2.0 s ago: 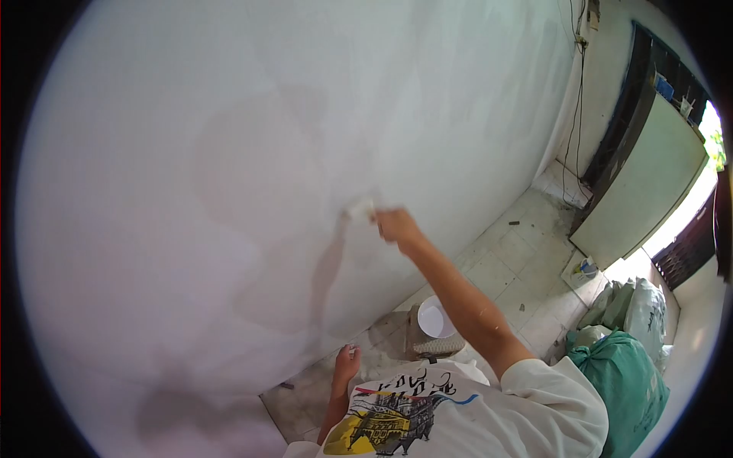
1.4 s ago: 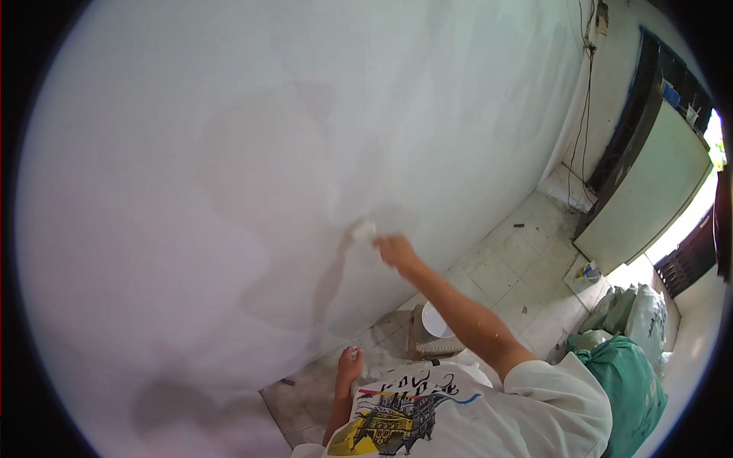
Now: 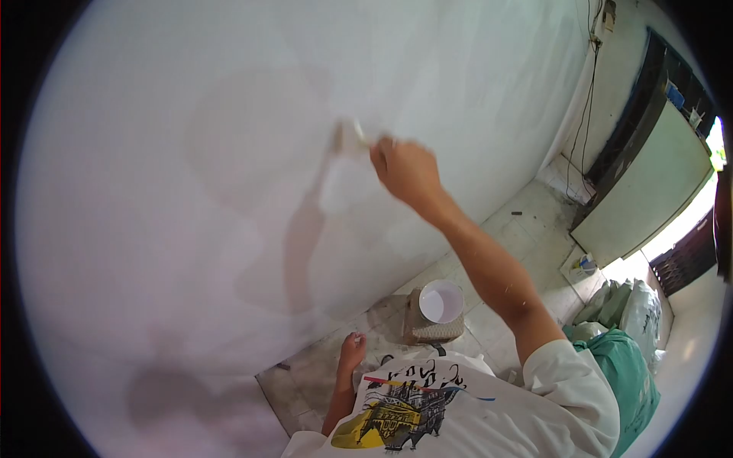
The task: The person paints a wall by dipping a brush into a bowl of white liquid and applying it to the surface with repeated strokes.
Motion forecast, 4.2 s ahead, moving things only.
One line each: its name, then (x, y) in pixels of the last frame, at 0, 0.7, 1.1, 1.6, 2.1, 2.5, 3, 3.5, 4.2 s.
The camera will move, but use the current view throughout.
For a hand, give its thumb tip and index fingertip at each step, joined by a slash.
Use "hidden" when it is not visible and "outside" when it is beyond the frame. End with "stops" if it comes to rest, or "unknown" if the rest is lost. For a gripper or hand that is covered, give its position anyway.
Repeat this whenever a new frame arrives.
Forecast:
paintbrush with pale handle: (356, 137) (439, 297) (440, 303) (445, 303) (450, 309) (452, 317) (442, 211) (404, 177) (394, 129)
left hand: (364, 337)/(361, 335) (396, 355)/(391, 351) (430, 325)/(421, 308) (433, 328)/(427, 311) (432, 328)/(426, 313) (430, 320)/(425, 311) (372, 310)/(371, 307) (343, 357)/(341, 353) (351, 340)/(350, 337)
right hand: (374, 147)/(387, 154) (449, 305)/(452, 310) (445, 304)/(449, 308) (452, 308)/(454, 312) (456, 322)/(459, 321) (460, 330)/(463, 329) (456, 235)/(458, 232) (417, 193)/(416, 191) (415, 151)/(408, 159)

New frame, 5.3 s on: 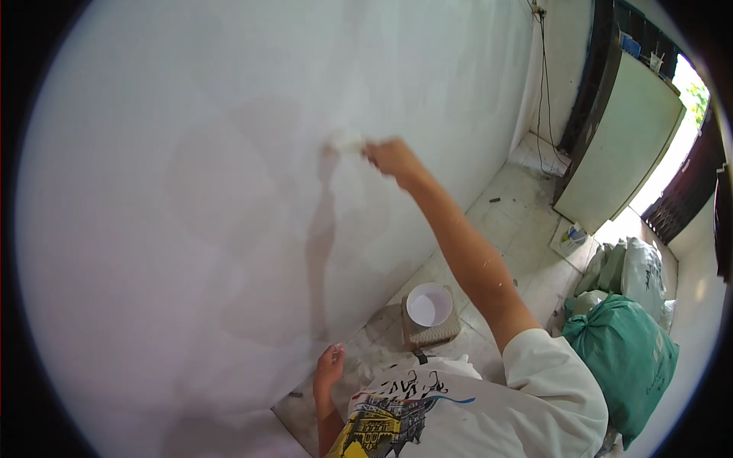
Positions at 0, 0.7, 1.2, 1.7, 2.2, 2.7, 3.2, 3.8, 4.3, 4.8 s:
paintbrush with pale handle: (349, 144) (341, 137) (373, 217) (329, 44) (423, 286) (426, 305) (427, 308) (434, 309) stops
left hand: (343, 349)/(341, 347) (347, 345)/(345, 342) (348, 336)/(346, 334) (356, 328)/(355, 325) (384, 338)/(380, 335) (424, 331)/(416, 313) (426, 333)/(417, 315) unknown
right hand: (364, 145)/(368, 161) (357, 128)/(369, 144) (383, 216)/(382, 230) (361, 64)/(351, 73) (427, 293)/(431, 297) (430, 306)/(432, 308) (433, 310)/(435, 313) (440, 318)/(442, 315) stops

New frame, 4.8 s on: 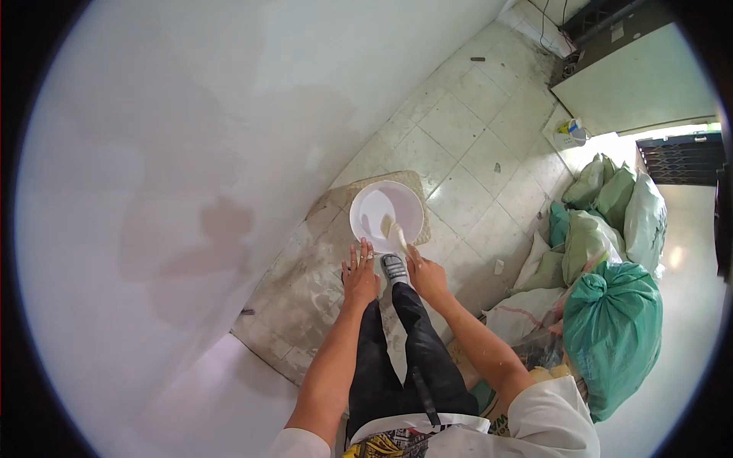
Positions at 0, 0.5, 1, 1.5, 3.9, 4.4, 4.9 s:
paintbrush with pale handle: (396, 236) (394, 235) (407, 248) hidden hidden hidden hidden
left hand: (376, 276)/(369, 244) (374, 276)/(368, 245) (378, 278)/(364, 247) (318, 369)/(300, 344) (258, 343)/(253, 325) (252, 339)/(245, 319) (225, 340)/(223, 320)
right hand: (409, 262)/(411, 247) (408, 258)/(410, 244) (425, 268)/(416, 273) unknown

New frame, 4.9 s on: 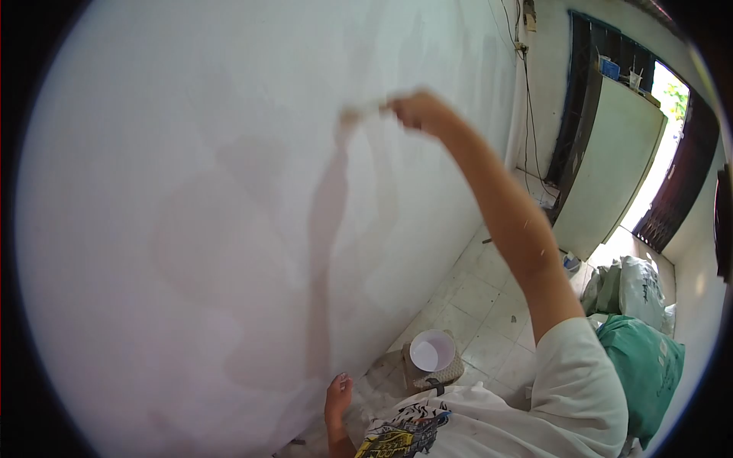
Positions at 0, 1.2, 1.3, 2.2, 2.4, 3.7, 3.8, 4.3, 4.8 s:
paintbrush with pale handle: (366, 111) (388, 202) (372, 140) (348, 39) (352, 183) (361, 228) (321, 159) (354, 215) (353, 201)
left hand: (349, 379)/(345, 375) (377, 376)/(373, 372) (375, 375)/(371, 371) (373, 380)/(369, 377) (368, 381)/(364, 378) (369, 387)/(365, 382) (368, 388)/(366, 383) (367, 397)/(365, 392) (382, 394)/(379, 390)
right hand: (395, 117)/(387, 113) (398, 203)/(405, 210) (387, 135)/(392, 142) (378, 55)/(366, 60) (371, 201)/(367, 210) (375, 218)/(376, 213) (336, 153)/(350, 154) (368, 220)/(375, 215) (372, 213)/(372, 221)

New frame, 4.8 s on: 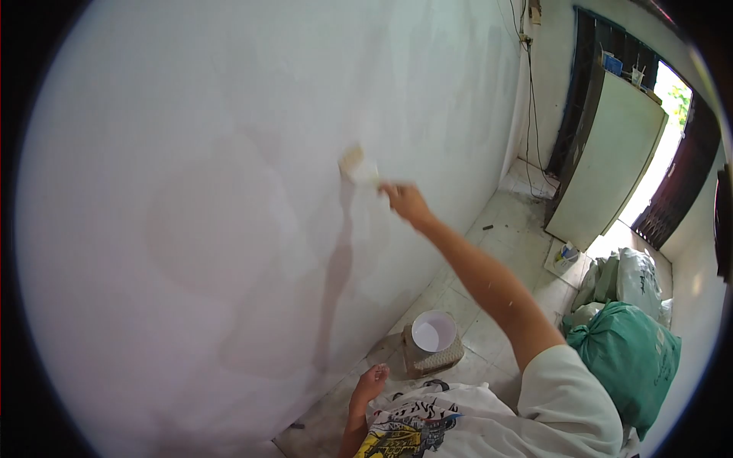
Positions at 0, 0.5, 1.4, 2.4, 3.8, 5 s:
paintbrush with pale handle: (365, 173) (346, 47) (389, 191) (437, 311) (441, 332) (450, 245)
left hand: (387, 370)/(384, 367) (380, 376)/(376, 373) (390, 370)/(384, 369) (412, 370)/(405, 367) (425, 360)/(420, 341) (389, 394)/(385, 390)
right hand: (383, 184)/(383, 193) (374, 68)/(364, 77) (403, 202)/(401, 215) (446, 311)/(450, 311) (447, 344)/(450, 340) (465, 261)/(459, 273)

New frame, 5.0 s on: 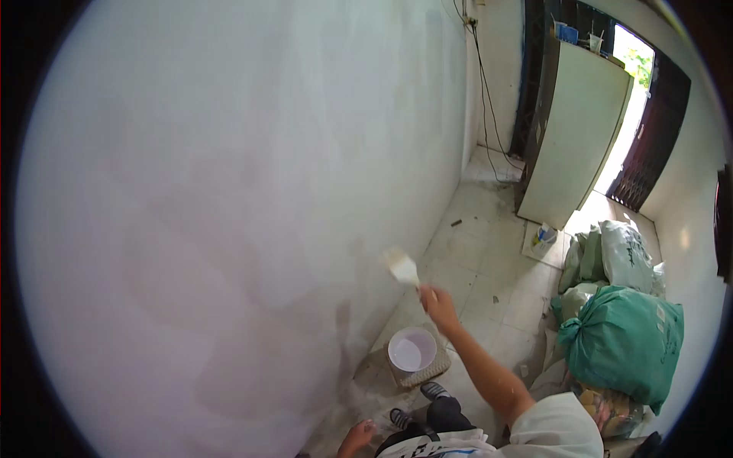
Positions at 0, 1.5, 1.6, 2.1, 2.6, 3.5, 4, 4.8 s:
paintbrush with pale handle: (404, 270) (333, 37) (331, 90) (327, 61) (330, 90) (320, 151) (326, 112) (338, 199)
left hand: (375, 426)/(371, 421) (385, 404)/(381, 404) (385, 402)/(382, 403) (385, 405)/(377, 404) (377, 404)/(373, 404) (382, 395)/(380, 395) (383, 401)/(380, 400) (387, 399)/(385, 400)
right hand: (424, 286)/(420, 299) (355, 59)/(351, 72) (351, 109)/(347, 121) (346, 75)/(340, 91) (352, 92)/(348, 108) (342, 165)/(342, 182) (348, 139)/(349, 163) (356, 213)/(364, 234)

